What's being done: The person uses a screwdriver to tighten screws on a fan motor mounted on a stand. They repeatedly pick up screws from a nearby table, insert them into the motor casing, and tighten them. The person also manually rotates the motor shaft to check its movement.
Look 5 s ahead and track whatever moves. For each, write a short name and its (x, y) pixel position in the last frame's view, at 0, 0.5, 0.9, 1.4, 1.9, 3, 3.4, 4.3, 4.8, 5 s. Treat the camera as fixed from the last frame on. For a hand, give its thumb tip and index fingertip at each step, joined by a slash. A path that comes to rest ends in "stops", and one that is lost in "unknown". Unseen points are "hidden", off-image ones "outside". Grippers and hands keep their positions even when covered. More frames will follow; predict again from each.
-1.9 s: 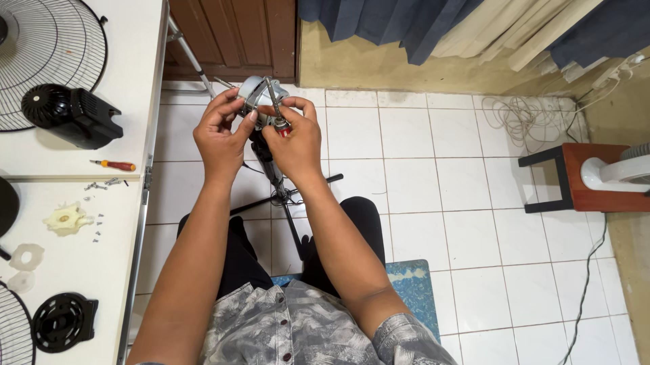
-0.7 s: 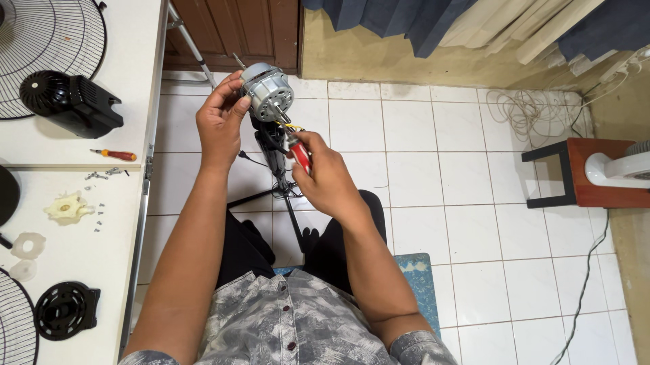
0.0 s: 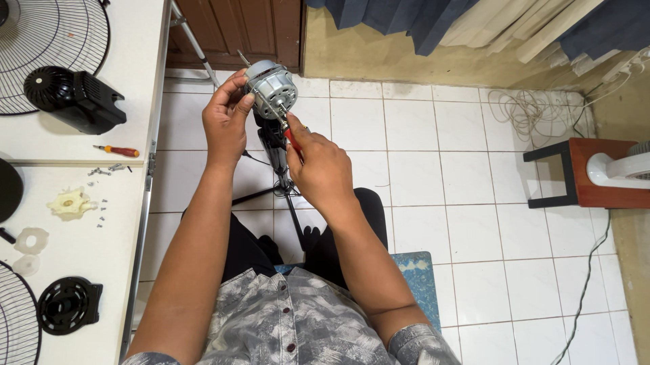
left hand: (252, 96)/(246, 80) (252, 95)/(246, 79) (252, 95)/(246, 78) (250, 93)/(244, 79) (251, 93)/(245, 79) (275, 113)/(246, 84) stops
right hand: (290, 147)/(289, 111) (290, 146)/(289, 112) (292, 147)/(301, 134) (290, 153)/(292, 138) (289, 152)/(305, 134) (297, 153)/(303, 132) (301, 162)/(315, 134) (299, 155)/(308, 134) (305, 153)/(315, 138) (299, 147)/(316, 129)

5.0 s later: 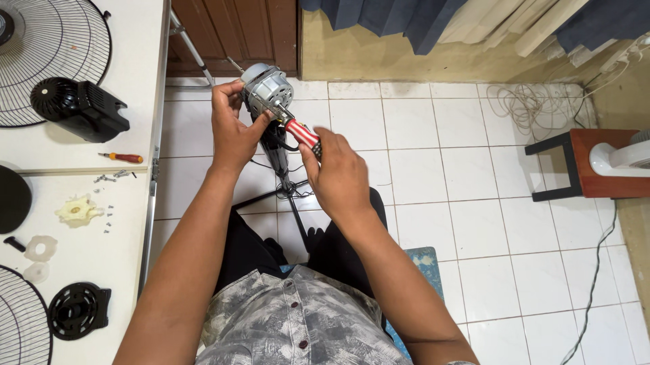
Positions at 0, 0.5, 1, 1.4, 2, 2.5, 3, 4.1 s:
right hand: (299, 145)/(316, 126) (302, 149)/(317, 123) (298, 147)/(324, 135) (306, 152)/(327, 129) (303, 154)/(326, 133) (293, 159)/(326, 138) (304, 144)/(324, 128) (306, 144)/(324, 135)

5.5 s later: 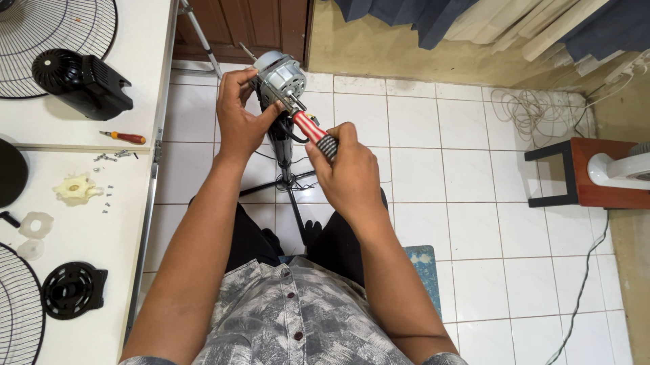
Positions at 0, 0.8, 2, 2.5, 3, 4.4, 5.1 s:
right hand: (309, 145)/(330, 142) (313, 137)/(336, 127) (302, 133)/(318, 130) (310, 133)/(328, 140) (307, 148)/(330, 133) (306, 133)/(330, 143) (308, 133)/(326, 140)

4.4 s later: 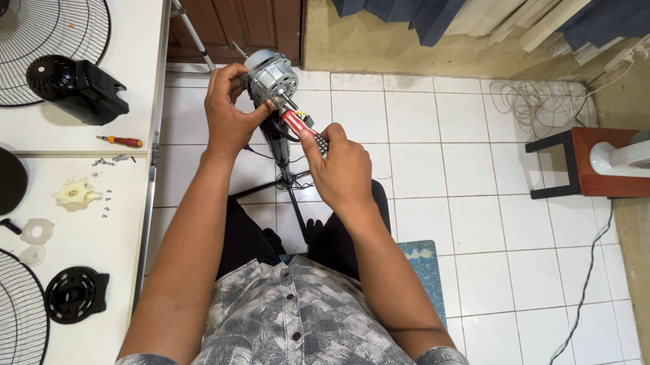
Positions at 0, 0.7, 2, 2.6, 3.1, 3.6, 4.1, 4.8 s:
right hand: (300, 131)/(324, 140) (301, 131)/(321, 137) (300, 157)/(318, 126) (302, 147)/(310, 125) (296, 147)/(306, 123) (297, 145)/(308, 118) (290, 135)/(302, 108) (290, 136)/(299, 111)

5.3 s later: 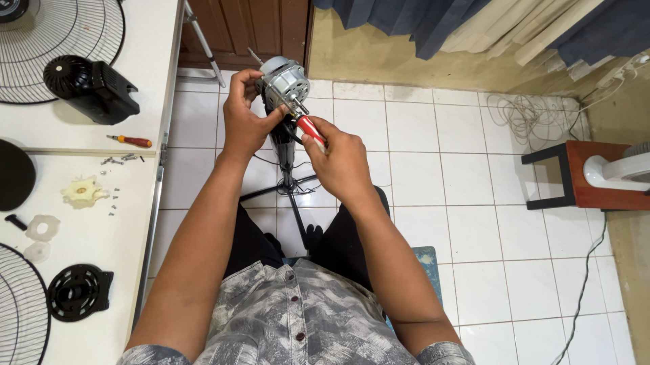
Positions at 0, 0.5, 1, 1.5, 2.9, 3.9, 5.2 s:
flag-patterned screwdriver: (305, 124) (299, 123) (304, 123) (310, 124) (353, 147) (315, 157) (141, 171)
left hand: (287, 107)/(262, 76) (284, 109)/(263, 76) (288, 109)/(262, 71) (288, 111)/(264, 69) (300, 107)/(257, 66) (239, 116)/(218, 95) (114, 207)/(109, 198)
right hand: (306, 140)/(310, 121) (300, 134)/(301, 108) (307, 138)/(311, 120) (303, 132)/(309, 114) (348, 156)/(355, 142) (314, 168)/(320, 152) (153, 180)/(149, 167)

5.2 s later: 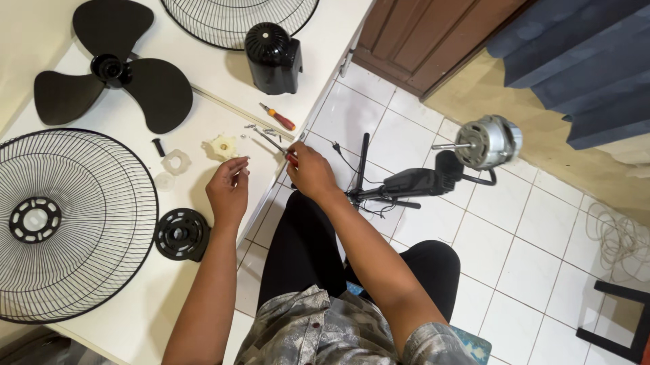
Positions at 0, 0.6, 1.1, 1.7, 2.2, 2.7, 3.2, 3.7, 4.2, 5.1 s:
flag-patterned screwdriver: (288, 155) (294, 117) (301, 125) (305, 141) (274, 149) (263, 160) (266, 152) (288, 154) stops
small metal screw: hidden hidden hidden hidden (245, 137) (236, 156) (261, 163) (339, 180) (402, 196) (457, 232)
left hand: (246, 171)/(245, 160) (263, 153)/(261, 141) (276, 146)/(277, 140) (276, 150)/(279, 138) (244, 139)/(244, 133) (233, 158)/(232, 151) (256, 163)/(258, 158) (336, 188)/(341, 176) (394, 197)/(397, 190) (452, 234)/(461, 230)
right hand: (290, 166)/(292, 152) (297, 125)/(295, 116) (304, 134)/(304, 121) (307, 150)/(307, 138) (279, 160)/(279, 146) (271, 171)/(269, 157) (275, 170)/(274, 155) (340, 189)/(342, 183) (411, 204)/(412, 197) (458, 236)/(453, 229)

